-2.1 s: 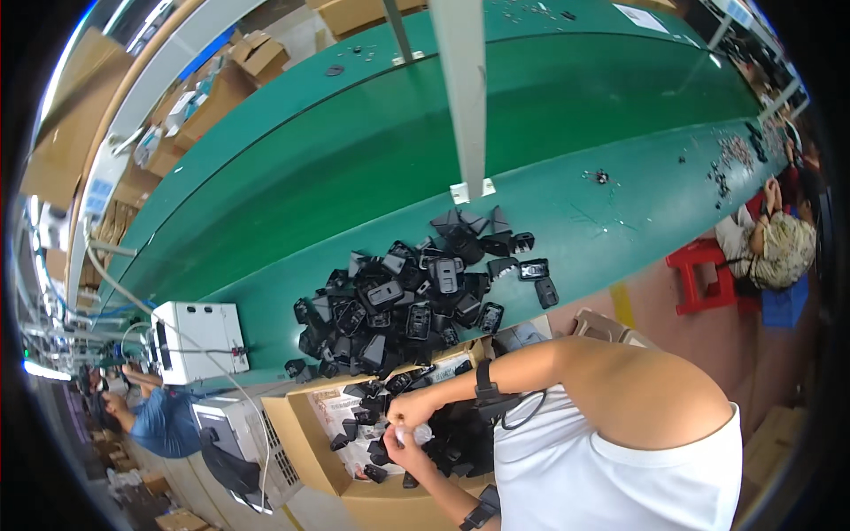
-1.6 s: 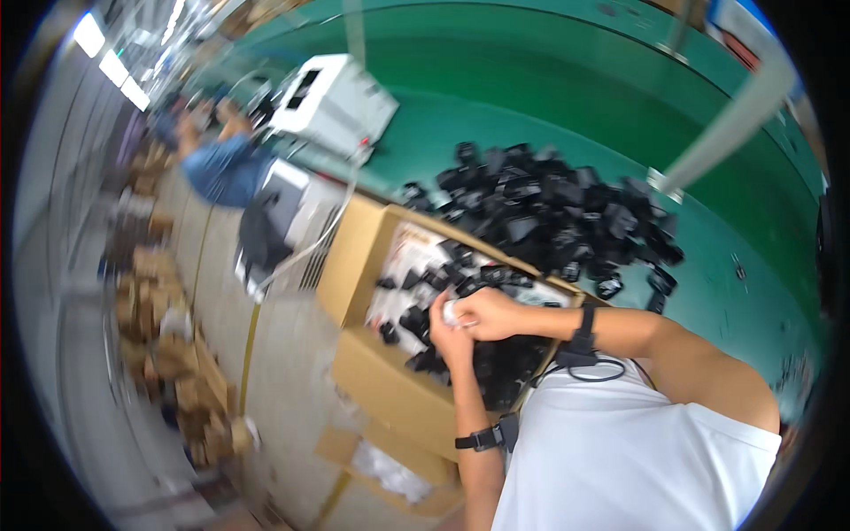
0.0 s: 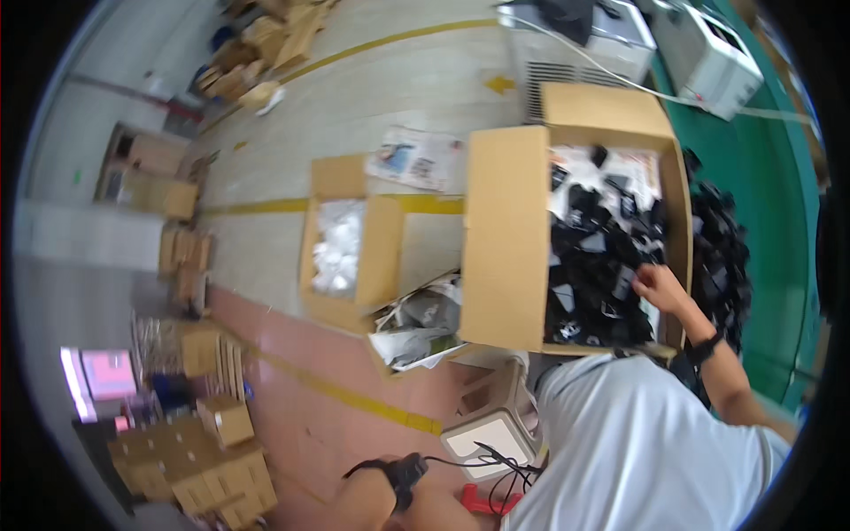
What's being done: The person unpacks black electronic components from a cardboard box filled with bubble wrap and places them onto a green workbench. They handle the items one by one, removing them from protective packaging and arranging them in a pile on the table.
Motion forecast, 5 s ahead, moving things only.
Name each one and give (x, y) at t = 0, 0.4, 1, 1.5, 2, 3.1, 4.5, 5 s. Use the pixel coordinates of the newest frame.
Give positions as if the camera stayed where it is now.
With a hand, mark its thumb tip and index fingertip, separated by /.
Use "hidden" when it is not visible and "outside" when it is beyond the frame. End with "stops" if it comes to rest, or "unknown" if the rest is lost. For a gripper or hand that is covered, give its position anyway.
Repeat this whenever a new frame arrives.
newspaper sheet: (608, 199) (608, 199) (608, 199) (608, 199) (615, 191) (626, 194) (606, 212) (614, 219)
right hand: (640, 288)/(642, 286) (655, 293)/(657, 291) (640, 331)/(643, 326) (632, 318)/(634, 319) (635, 325)/(639, 318) (649, 325)/(663, 301) (635, 346)/(642, 342) (603, 346)/(606, 337)

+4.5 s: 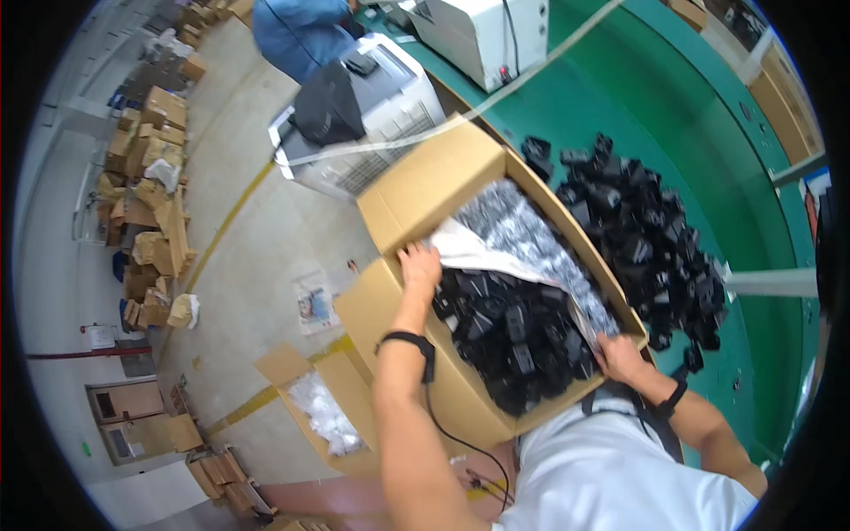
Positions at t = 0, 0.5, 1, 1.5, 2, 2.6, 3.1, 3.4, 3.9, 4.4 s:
newspaper sheet: (494, 263) (500, 275) (491, 273) (506, 269) (506, 280) (530, 307) (508, 306) (501, 295) (498, 296) (491, 298)
bunch of black plastic housings: (511, 335) (503, 337) (509, 332) (514, 329) (517, 339) (544, 354) (539, 353) (529, 346) (532, 339) (534, 338)
left hand: (432, 256)/(429, 250) (430, 256)/(422, 250) (435, 258)/(431, 249) (435, 258)/(430, 254) (450, 300)/(444, 297) (534, 323)/(525, 323) (498, 325)/(490, 328) (477, 319)/(467, 320) (478, 312)/(469, 315) (479, 311)/(470, 313)
right hand: (599, 354)/(604, 346) (564, 389)/(562, 382) (591, 366)/(586, 358) (606, 350)/(603, 346) (580, 371)/(578, 368) (554, 331)/(568, 335) (590, 342)/(587, 335) (586, 350)/(586, 343) (523, 406)/(517, 398) (539, 385)/(539, 375)

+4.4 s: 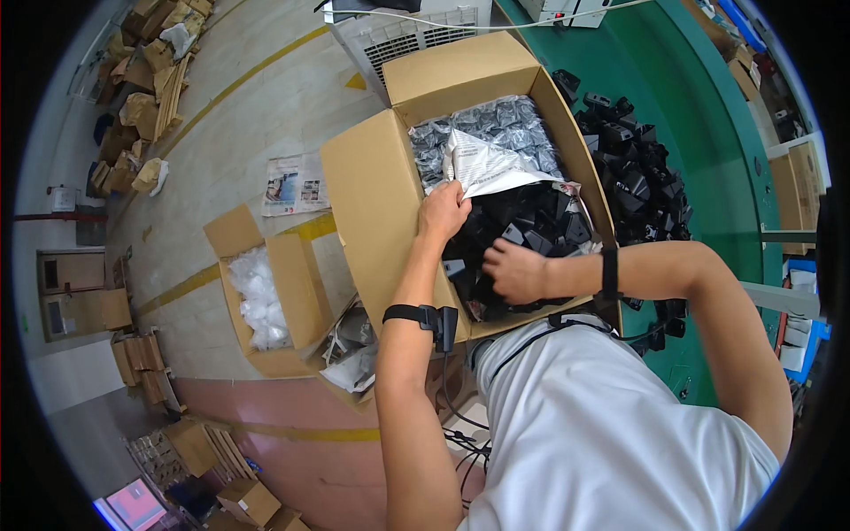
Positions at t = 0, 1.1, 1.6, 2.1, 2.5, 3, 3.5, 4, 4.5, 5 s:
newspaper sheet: (491, 169) (499, 177) (513, 168) (501, 169) (503, 179) (504, 182) (497, 182) (507, 183) (537, 202) (568, 202)
bunch of black plastic housings: (515, 239) (528, 242) (533, 229) (540, 228) (544, 230) (539, 236) (534, 235) (540, 228) (560, 238) (589, 238)
left hand: (465, 199)/(455, 199) (467, 215)/(481, 208) (477, 261)/(474, 236) (485, 285)/(479, 265) (484, 284)/(479, 280) (480, 282)/(476, 274) (476, 277)/(472, 269) (477, 267)/(471, 262) (485, 274)/(477, 268) (487, 283)/(486, 273)
right hand: (507, 296)/(509, 285) (486, 306)/(486, 303) (504, 284)/(501, 281) (497, 284)/(501, 278) (508, 280)/(508, 276) (587, 254)/(589, 248) (577, 266)/(579, 265) (595, 252)/(595, 249) (611, 257)/(611, 255) (641, 263)/(641, 257)

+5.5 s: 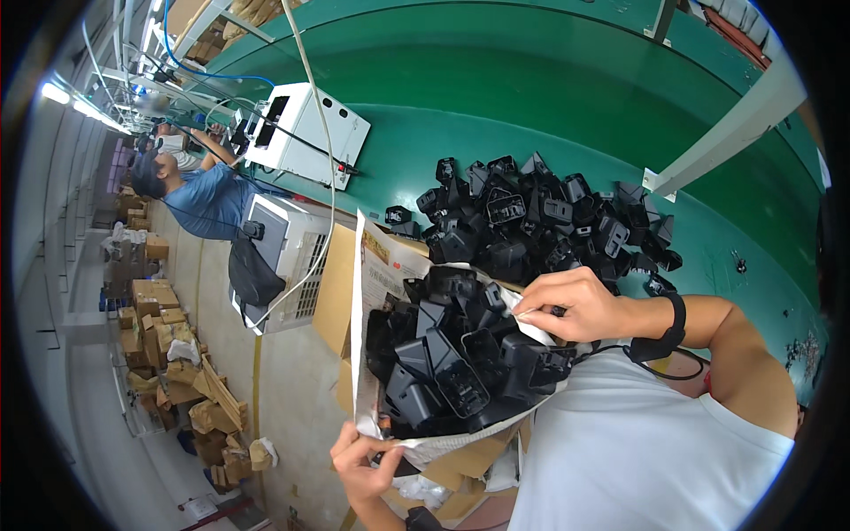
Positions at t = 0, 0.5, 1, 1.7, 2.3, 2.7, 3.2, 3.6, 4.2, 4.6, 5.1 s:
newspaper sheet: (425, 352) (440, 289) (437, 282) (457, 281) (463, 252) (463, 221) (505, 192) (537, 202) (624, 179) (682, 229) (706, 214)
bunch of black plastic housings: (458, 356) (470, 284) (472, 258) (479, 230) (477, 201) (477, 174) (516, 154) (540, 152) hidden hidden hidden
left hand: (402, 448)/(392, 442) (406, 377)/(395, 367) (418, 354)/(405, 348) (442, 325)/(426, 320) (434, 292)/(417, 296) (430, 281)/(414, 277) (496, 273)/(476, 266) (572, 301)/(542, 299) (689, 193)/(681, 187) (690, 185)/(695, 191) (610, 155)/(633, 144)
right hand: (530, 315)/(522, 309) (543, 254)/(537, 249) (553, 222)/(550, 219) (552, 199)/(546, 194) (552, 171)/(549, 164) (519, 120)/(527, 103) (526, 147)/(520, 144) (549, 143)/(542, 137) (668, 222)/(645, 224) (728, 206)/(710, 200) (764, 193)/(731, 167)

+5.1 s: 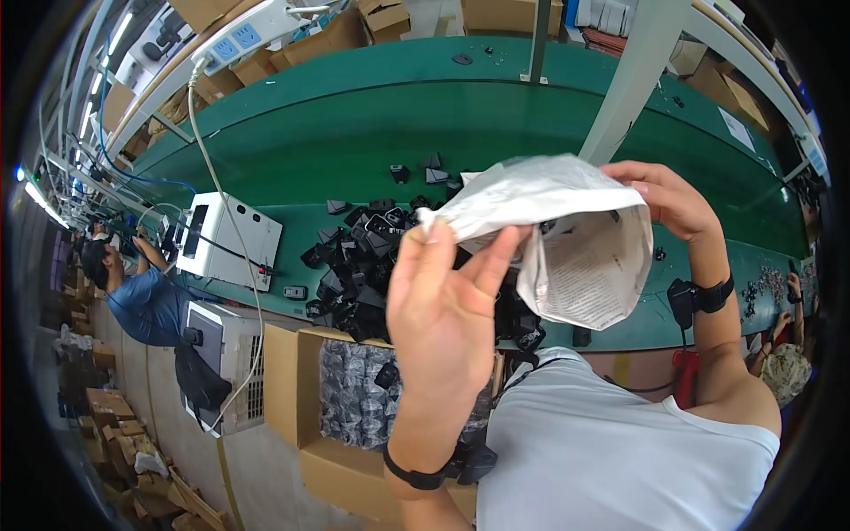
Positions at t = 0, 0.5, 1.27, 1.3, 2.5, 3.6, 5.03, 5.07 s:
newspaper sheet: (564, 232) (327, 339) (483, 521) (490, 512) hidden hidden hidden hidden
left hand: (435, 223)/(460, 206) (322, 479)/(313, 463) (513, 498)/(517, 502) (515, 485)/(519, 489) (434, 487)/(429, 489) (353, 214)/(342, 195) (375, 217)/(368, 217) (374, 217)/(367, 216)
right hand: (632, 186)/(600, 177) (432, 256)/(411, 237) (402, 406)/(388, 385) (404, 409)/(390, 390) (378, 246)/(377, 239) (409, 191)/(404, 182) (384, 219)/(384, 217) (383, 216)/(382, 216)

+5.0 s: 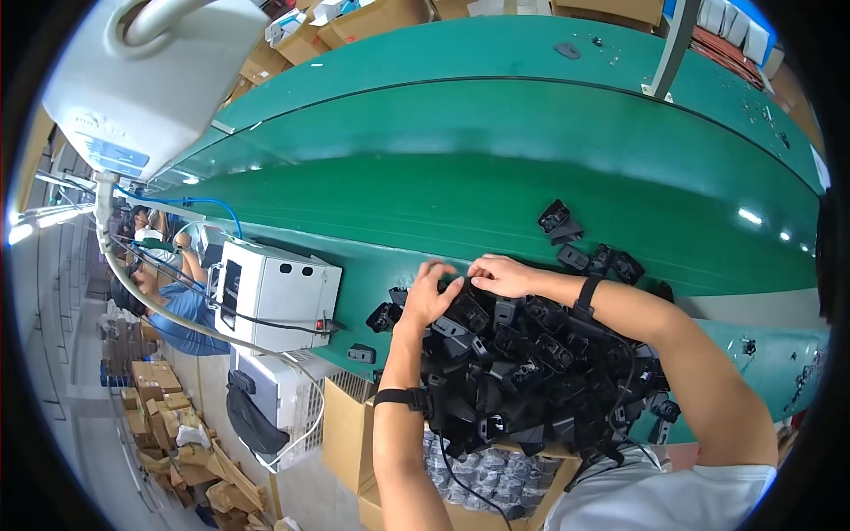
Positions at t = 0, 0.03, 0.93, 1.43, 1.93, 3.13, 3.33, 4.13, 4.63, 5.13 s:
black plastic housing: (554, 216) (554, 216) (557, 232) (618, 235) (614, 240) (612, 269) (612, 269) hidden hidden hidden
black plastic housing: hidden hidden hidden hidden hidden (725, 355) (725, 355) (703, 355) (726, 350) (676, 495)
black plastic housing: (456, 445) (456, 445) (456, 445) (456, 445) (456, 445) (456, 445) (456, 445) (456, 445) (456, 445) (494, 449)
left hand: (463, 282)/(453, 273) (462, 281)/(451, 272) (537, 268)/(534, 236) (602, 296)/(592, 251) (615, 321)/(601, 260) (625, 329)/(624, 307) (608, 371)/(608, 350) (496, 478)/(491, 471) (468, 436)/(432, 424) (509, 437)/(483, 428)
right hand: (474, 281)/(472, 273) (473, 279)/(470, 271) (568, 273)/(562, 237) (605, 272)/(616, 239) (612, 273)/(614, 250) (660, 344)/(661, 326) (612, 279)/(632, 250) (691, 369)/(704, 332) (730, 358)/(745, 339) (521, 483)/(508, 473)

